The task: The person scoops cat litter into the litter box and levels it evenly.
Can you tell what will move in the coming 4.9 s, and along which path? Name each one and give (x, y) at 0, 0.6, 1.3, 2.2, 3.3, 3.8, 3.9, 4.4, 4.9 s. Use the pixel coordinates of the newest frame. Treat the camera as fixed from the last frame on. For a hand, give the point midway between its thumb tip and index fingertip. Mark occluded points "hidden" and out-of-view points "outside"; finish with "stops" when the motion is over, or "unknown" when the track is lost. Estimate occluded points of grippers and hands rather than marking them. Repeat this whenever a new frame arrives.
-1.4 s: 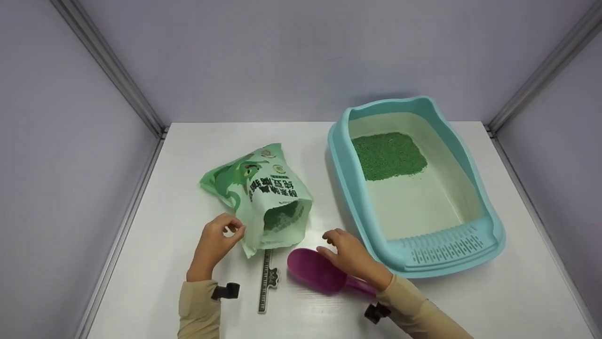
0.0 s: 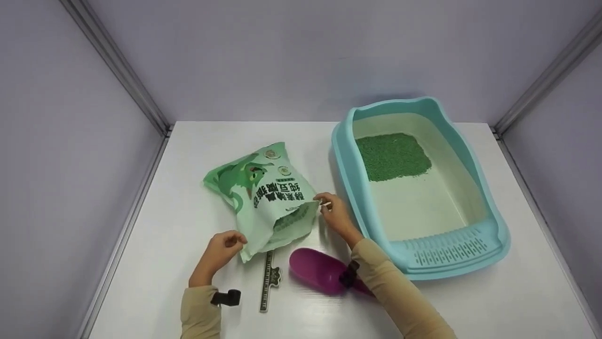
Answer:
left hand: (245, 242) (242, 248) (240, 249) (240, 236) (234, 234) (237, 238) stops
right hand: (320, 202) (320, 203) (323, 196) (322, 191) (323, 195) (298, 220) (291, 228) (275, 276) (274, 278)

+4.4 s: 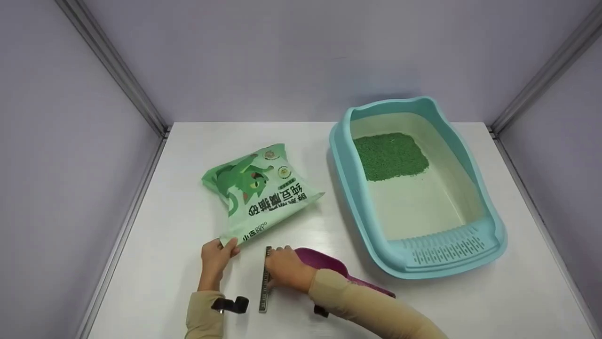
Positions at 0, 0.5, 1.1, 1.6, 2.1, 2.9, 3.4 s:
long metal bag clip: (266, 279) (267, 279) (259, 262) (275, 240) (288, 224) (282, 221) (277, 219)
right hand: (274, 277) (274, 278) (264, 258) (280, 233) (292, 224) (286, 225) (281, 221)

